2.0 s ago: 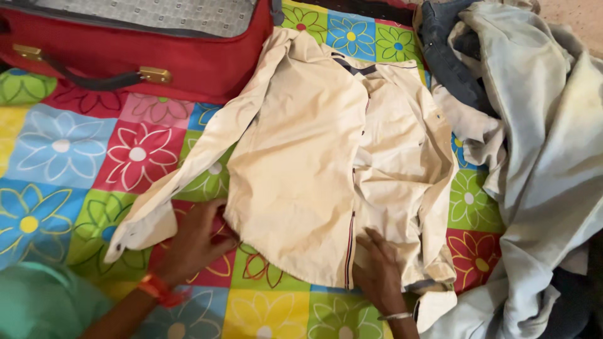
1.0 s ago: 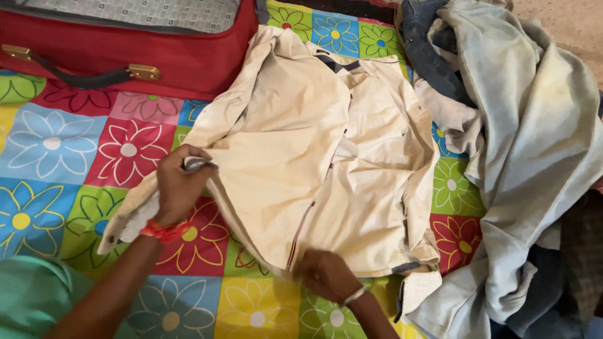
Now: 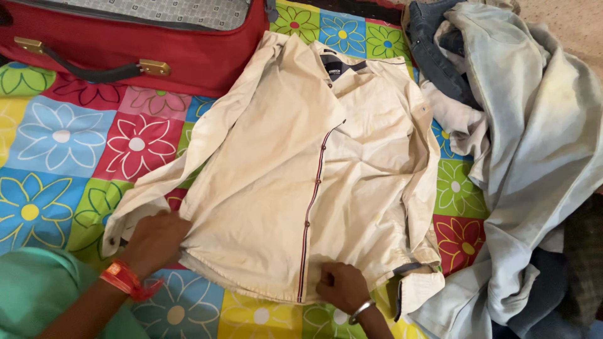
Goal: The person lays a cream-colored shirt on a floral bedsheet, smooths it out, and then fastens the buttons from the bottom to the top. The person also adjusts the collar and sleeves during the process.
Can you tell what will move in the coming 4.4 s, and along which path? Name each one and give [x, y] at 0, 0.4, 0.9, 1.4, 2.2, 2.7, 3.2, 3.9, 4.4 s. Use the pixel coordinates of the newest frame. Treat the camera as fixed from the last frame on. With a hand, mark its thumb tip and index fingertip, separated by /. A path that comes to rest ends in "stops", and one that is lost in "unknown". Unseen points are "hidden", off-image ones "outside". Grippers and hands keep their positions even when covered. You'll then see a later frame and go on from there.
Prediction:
left hand: [180, 249]/[185, 233] [314, 246]/[317, 221] [330, 247]/[329, 213] [330, 248]/[326, 213] [331, 251]/[327, 214] [316, 221]/[317, 222] [286, 190]/[291, 188] [302, 220]/[305, 209] [315, 226]/[303, 225]
right hand: [323, 283]/[333, 282] [316, 275]/[327, 280] [408, 248]/[429, 235] [509, 241]/[506, 244] [447, 224]/[457, 220] [317, 277]/[315, 244] [343, 276]/[357, 248] [401, 306]/[401, 296] [353, 233]/[364, 199]

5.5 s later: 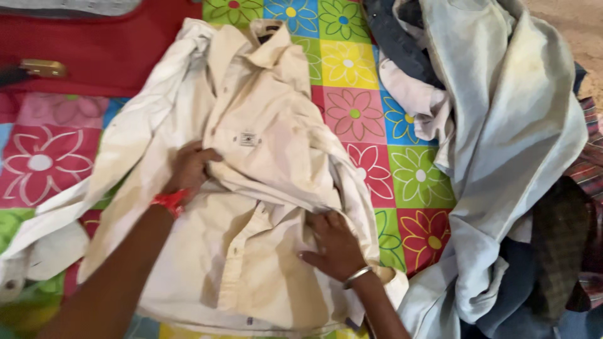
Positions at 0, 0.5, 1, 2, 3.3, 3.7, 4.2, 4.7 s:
cream long-sleeved shirt: [253, 177] [244, 184] [256, 185] [264, 204] [293, 136] [293, 131] [287, 142] [290, 135]
left hand: [217, 157]/[219, 152] [220, 149]/[224, 151] [222, 148]/[228, 153] outside/[300, 296] [266, 93]/[260, 68] [268, 92]/[261, 66] [307, 252]/[299, 232] [279, 222]/[282, 218]
right hand: [304, 255]/[312, 221] [394, 198]/[400, 188] [377, 187]/[400, 165] [299, 284]/[309, 255] [341, 128]/[349, 115] [337, 140]/[341, 117] [392, 230]/[399, 213] [391, 250]/[408, 229]

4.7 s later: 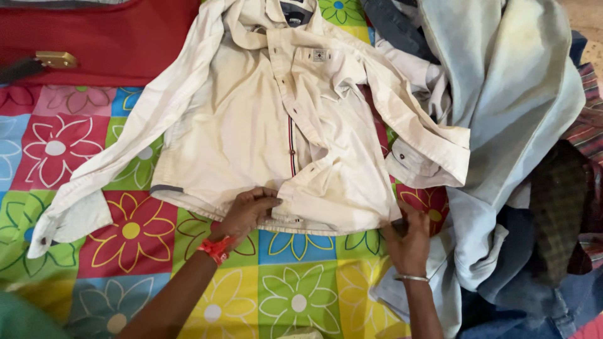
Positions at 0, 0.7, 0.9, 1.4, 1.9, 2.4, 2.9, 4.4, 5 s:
cream long-sleeved shirt: [285, 118] [285, 122] [284, 119] [275, 149] [277, 150] [278, 147] [279, 151] [267, 152] [270, 151]
left hand: [277, 201]/[280, 198] [297, 238]/[298, 216] [289, 241]/[290, 214] [266, 282]/[261, 271] [320, 154]/[307, 144] [294, 135]/[289, 132] [301, 137]/[298, 131] [182, 254]/[182, 234] [260, 278]/[257, 262]
right hand: [385, 225]/[401, 204] [371, 241]/[380, 207] [327, 242]/[322, 215] [316, 273]/[311, 264] [316, 273]/[310, 263] [315, 272]/[306, 262] [308, 287]/[306, 280] [341, 236]/[340, 216] [278, 263]/[285, 240]

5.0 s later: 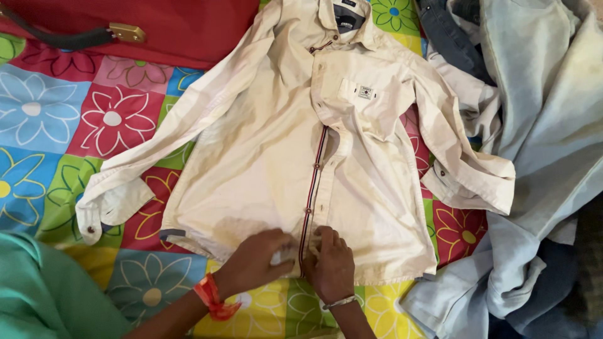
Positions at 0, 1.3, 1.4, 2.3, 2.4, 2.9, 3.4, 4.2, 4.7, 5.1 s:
left hand: [292, 266]/[291, 250] [305, 211]/[305, 209] [307, 212]/[306, 208] [305, 216]/[310, 211] [305, 216]/[310, 210] [315, 217]/[313, 210] [315, 211]/[317, 207] [315, 211]/[317, 205] [314, 210]/[315, 205] [318, 204]/[315, 205]
right hand: [307, 255]/[316, 233] [319, 218]/[319, 214] [318, 217]/[317, 211] [317, 218]/[318, 212] [316, 217]/[317, 212] [312, 226]/[322, 214] [324, 219]/[324, 211] stops

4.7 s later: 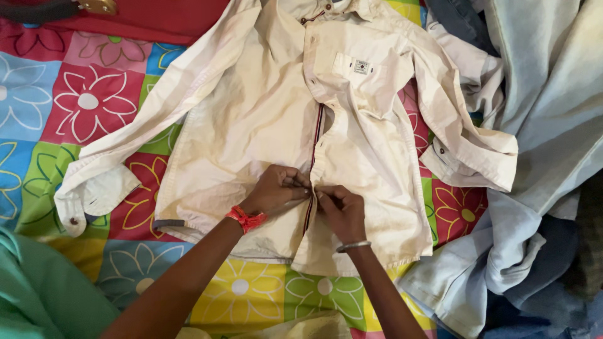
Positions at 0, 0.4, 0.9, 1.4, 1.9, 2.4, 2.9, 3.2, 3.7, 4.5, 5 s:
cream long-sleeved shirt: [312, 126] [314, 126] [314, 125] [316, 124] [311, 126] [305, 130] [299, 141] [295, 153] [297, 157] stops
left hand: [306, 193]/[308, 188] [311, 187]/[308, 188] [307, 186]/[307, 181] [310, 191]/[308, 179] [305, 182]/[301, 173] [264, 223]/[263, 190] [171, 203]/[184, 177] [166, 233]/[166, 211] [326, 165]/[311, 158] [313, 190]/[310, 159] [312, 192]/[309, 160]
right hand: [321, 196]/[317, 190] [317, 197]/[317, 193] [318, 198]/[319, 190] [322, 192]/[321, 191] [315, 205]/[313, 191] [279, 272]/[299, 218] [289, 271]/[283, 259] [274, 301]/[278, 282] [328, 186]/[348, 153] [347, 182]/[364, 159] [397, 185]/[410, 173]

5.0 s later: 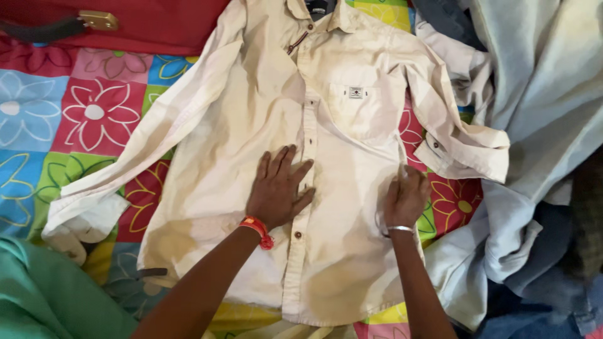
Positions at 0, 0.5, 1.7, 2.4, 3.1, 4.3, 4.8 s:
left hand: [313, 191]/[308, 160] [310, 190]/[307, 160] [310, 188]/[306, 158] [311, 189]/[306, 158] [309, 191]/[304, 162] [312, 149]/[309, 141] [312, 145]/[313, 141]
right hand: [396, 179]/[409, 166] [390, 160]/[396, 152] [395, 152]/[402, 156] [309, 155]/[326, 148] [312, 147]/[316, 145] [321, 151]/[320, 146] [321, 147]/[320, 143]

